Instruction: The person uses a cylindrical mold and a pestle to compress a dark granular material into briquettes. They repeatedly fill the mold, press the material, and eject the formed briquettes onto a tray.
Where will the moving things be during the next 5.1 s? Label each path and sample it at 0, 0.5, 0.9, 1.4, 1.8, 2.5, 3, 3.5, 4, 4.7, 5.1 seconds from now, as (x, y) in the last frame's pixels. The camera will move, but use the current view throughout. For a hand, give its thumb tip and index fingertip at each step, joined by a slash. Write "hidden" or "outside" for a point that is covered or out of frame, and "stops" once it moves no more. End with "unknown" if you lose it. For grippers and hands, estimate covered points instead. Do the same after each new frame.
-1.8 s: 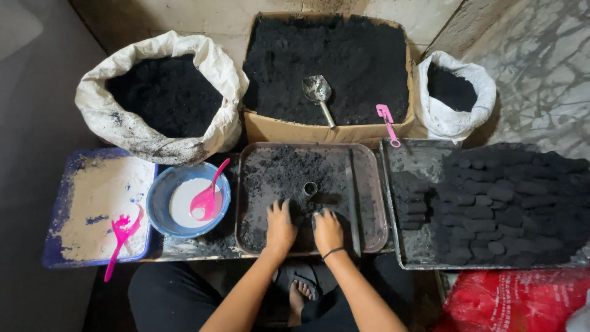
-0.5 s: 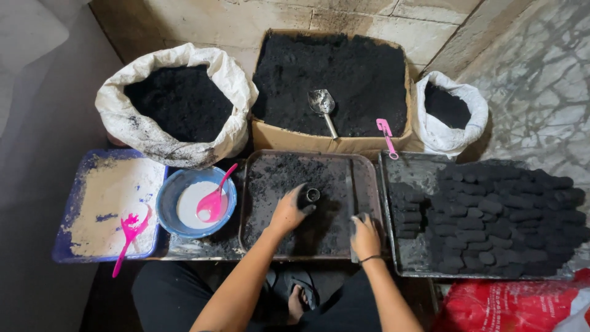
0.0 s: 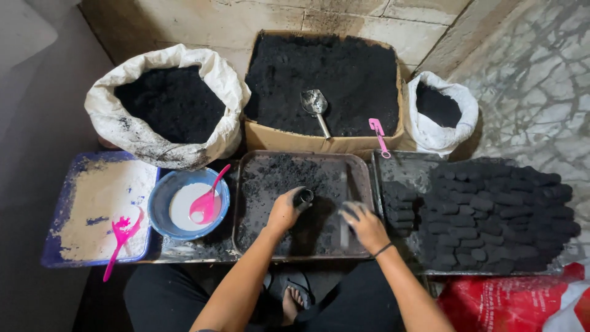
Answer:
long gray pestle rod: (344, 205) (388, 178) (356, 178) (335, 176) (338, 177) (322, 181) (348, 178) (331, 186) (331, 181) (345, 187) (331, 175)
left hand: (307, 204)/(305, 188) (307, 203)/(304, 189) (308, 204)/(305, 189) (310, 204)/(307, 189) (315, 200)/(312, 194) stops
right hand: (351, 221)/(340, 212) (392, 175)/(399, 176) (361, 176)/(365, 181) (322, 164)/(329, 167) (327, 159)/(330, 177) (308, 167)/(314, 183) (337, 158)/(342, 171) (318, 172)/(325, 187) (320, 169)/(322, 176) (328, 173)/(330, 189) (327, 157)/(330, 170)

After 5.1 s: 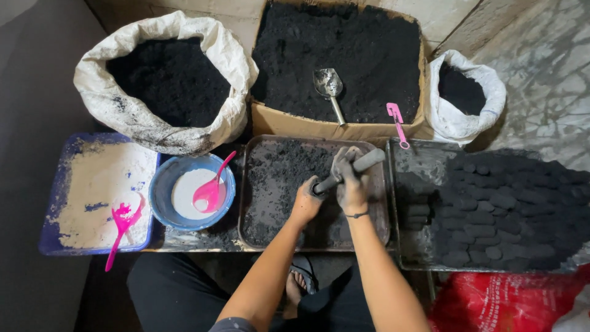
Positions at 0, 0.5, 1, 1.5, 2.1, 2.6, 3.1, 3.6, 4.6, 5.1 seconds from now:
long gray pestle rod: (348, 172) (339, 170) (348, 178) (353, 222) (390, 210) (349, 191) (340, 174) (365, 164) (336, 170) (339, 165)
right hand: (346, 153)/(349, 169) (317, 161)/(332, 177) (335, 162)/(337, 175) (327, 217)/(344, 226) (369, 199)/(373, 213) (332, 179)/(338, 189) (318, 165)/(329, 178) (348, 153)/(353, 165) (319, 162)/(324, 172) (319, 160)/(323, 169)

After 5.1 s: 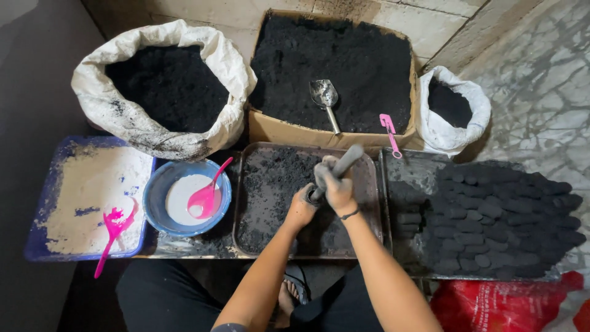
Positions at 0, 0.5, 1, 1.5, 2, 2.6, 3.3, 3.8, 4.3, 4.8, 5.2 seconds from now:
long gray pestle rod: (336, 172) (333, 188) (340, 194) (348, 194) (338, 204) (331, 199) (348, 177) (348, 186) (363, 174) (352, 201) (350, 196)
right hand: (317, 167)/(321, 175) (311, 179)/(318, 193) (317, 185)/(327, 197) (329, 179)/(341, 198) (321, 190)/(329, 206) (316, 185)/(318, 196) (332, 161)/(335, 171) (328, 174)/(335, 188) (348, 156)/(352, 163) (337, 184)/(340, 201) (334, 181)/(338, 192)

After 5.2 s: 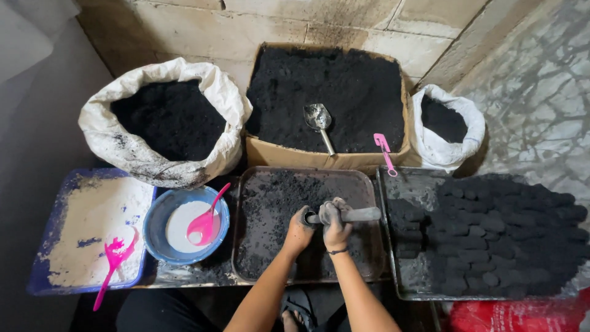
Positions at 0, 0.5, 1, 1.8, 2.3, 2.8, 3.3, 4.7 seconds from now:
long gray pestle rod: (345, 216) (341, 217) (352, 189) (322, 191) (324, 194) (343, 231) (332, 231) (344, 230)
right hand: (328, 202)/(333, 212) (321, 204)/(328, 218) (334, 175)/(346, 176) (305, 185)/(310, 201) (304, 190)/(312, 201) (325, 213)/(332, 230) (316, 215)/(324, 229) (325, 210)/(330, 218)

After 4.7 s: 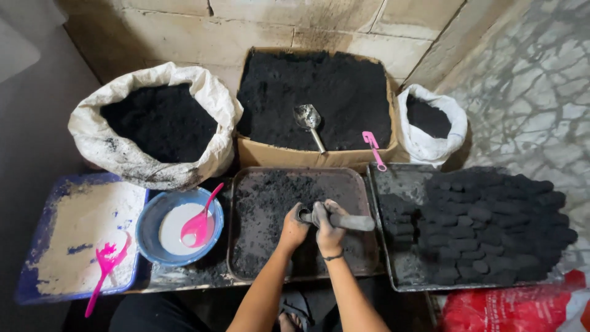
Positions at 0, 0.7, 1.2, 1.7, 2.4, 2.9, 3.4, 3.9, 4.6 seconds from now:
long gray pestle rod: (338, 220) (327, 230) (324, 225) (323, 216) (306, 195) (319, 194) (325, 175) (335, 186) (329, 183)
right hand: (319, 203)/(325, 210) (306, 214)/(312, 226) (302, 212)/(312, 210) (302, 203)/(308, 218) (291, 189)/(302, 204) (298, 192)/(307, 204) (303, 171)/(310, 184) (314, 180)/(317, 186) (309, 179)/(313, 189)

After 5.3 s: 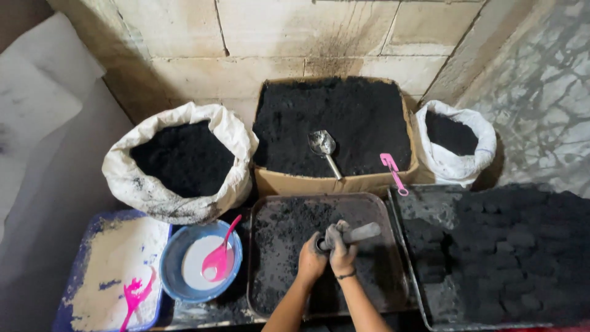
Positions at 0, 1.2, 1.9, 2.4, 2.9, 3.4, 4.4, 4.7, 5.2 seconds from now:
small metal cylindrical mold: (320, 244) (317, 248) (323, 245) (325, 246) (324, 248) (326, 251) (310, 220) (303, 223) (305, 229)
long gray pestle rod: (350, 237) (330, 247) (374, 221) (365, 241) (348, 272) stops
left hand: (325, 248)/(322, 232) (327, 243)/(329, 244) (325, 251)/(326, 237) (333, 254)/(320, 238) (322, 260)/(319, 243) (322, 264)/(319, 244) (310, 214)/(322, 221) (307, 215)/(306, 224) (306, 224)/(313, 235)
right hand: (331, 227)/(340, 237) (319, 234)/(325, 233) (351, 210)/(352, 222) (354, 221)/(361, 222) (349, 285)/(340, 271) (320, 259)/(327, 242) (318, 251)/(322, 234) (337, 246)/(344, 246) (347, 261)/(358, 257)

